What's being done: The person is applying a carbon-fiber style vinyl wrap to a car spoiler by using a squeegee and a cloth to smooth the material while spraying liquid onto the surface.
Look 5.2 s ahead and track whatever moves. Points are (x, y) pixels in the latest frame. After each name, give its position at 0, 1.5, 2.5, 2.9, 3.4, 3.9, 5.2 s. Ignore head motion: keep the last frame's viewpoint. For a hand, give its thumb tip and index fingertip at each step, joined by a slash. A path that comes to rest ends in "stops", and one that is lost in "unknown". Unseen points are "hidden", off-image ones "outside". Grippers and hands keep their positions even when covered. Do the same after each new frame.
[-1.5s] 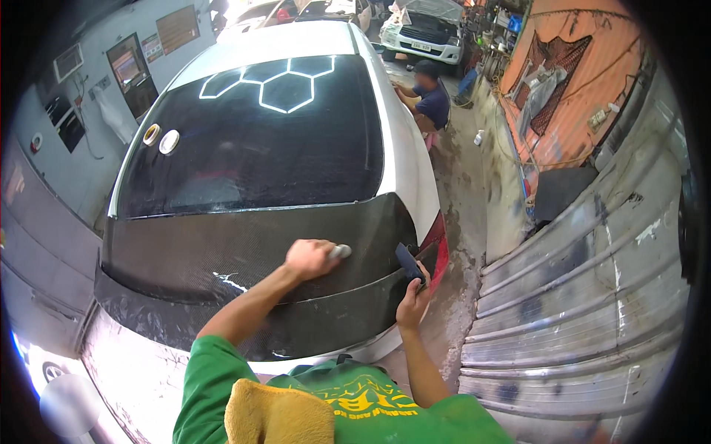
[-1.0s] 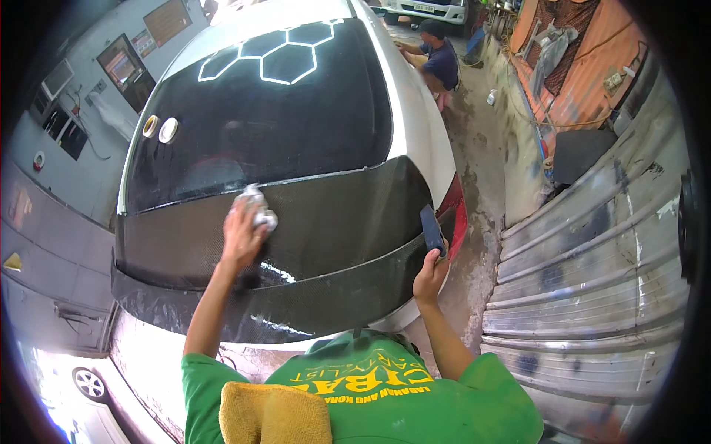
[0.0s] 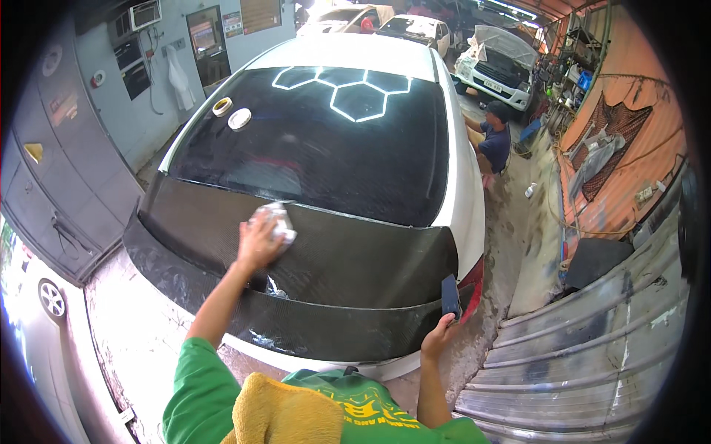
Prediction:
white cloth: (277, 223) (225, 227) (188, 193) (271, 227) (308, 278) (219, 252) (159, 187)
dark blue squeegee: (450, 297) (445, 282) (431, 326) (423, 319) (369, 313) (242, 222) (183, 199)
left hand: (282, 237)/(275, 217) (242, 225)/(221, 213) (195, 189)/(186, 182) (268, 244)/(268, 229) (307, 287)/(309, 283) (221, 265)/(222, 246) (163, 187)/(156, 186)
right hand: (450, 311)/(457, 302) (451, 299)/(450, 295) (425, 341)/(432, 339) (414, 333)/(421, 330) (360, 329)/(371, 321) (230, 227)/(248, 218) (189, 206)/(183, 191)

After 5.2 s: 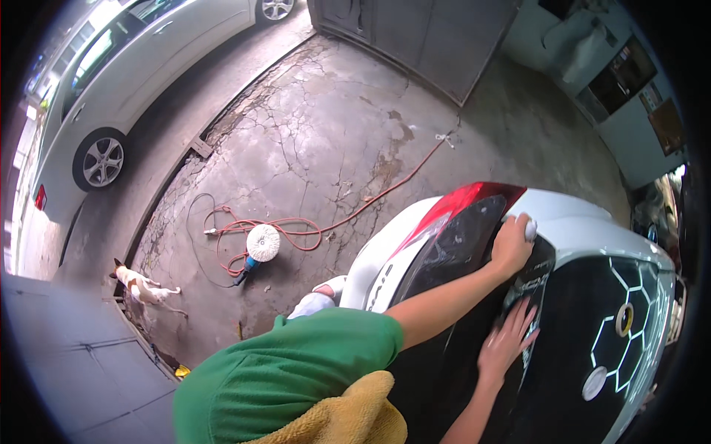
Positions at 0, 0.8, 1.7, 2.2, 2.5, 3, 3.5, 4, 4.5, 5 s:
white cloth: (529, 230) (518, 218) (519, 226) (541, 282) (486, 403) (528, 291) outside (527, 212) (534, 225) (531, 219)
dark blue squeegee: (512, 304) (506, 318) (507, 287) outside outside outside outside outside (522, 279) (511, 306)
left hand: (530, 239)/(530, 222) (524, 221)/(518, 211) (528, 230)/(520, 217) (539, 291)/(540, 279) (480, 398)/(488, 398) (522, 303)/(540, 292) outside (522, 225)/(531, 211) (527, 231)/(535, 215) (533, 225)/(536, 213)
right hand: (500, 324)/(524, 302) (490, 333)/(521, 315) (490, 309)/(519, 297) outside outside outside outside outside (503, 300)/(532, 286) (493, 318)/(525, 308)

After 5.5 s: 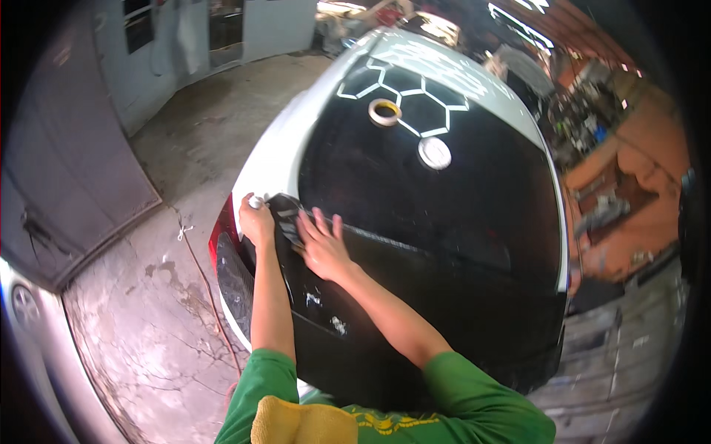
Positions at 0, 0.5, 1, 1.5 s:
white cloth: (257, 201) (277, 196) (499, 326) hidden
dark blue squeegee: (291, 229) (531, 377) (470, 417) (429, 432)
left hand: (257, 202)/(248, 197) (294, 196)/(276, 193) (503, 334)/(489, 325) (512, 346)/(519, 333)
right hand: (306, 257)/(306, 225) (524, 384)/(528, 380) (469, 424)/(463, 418) (435, 436)/(428, 436)

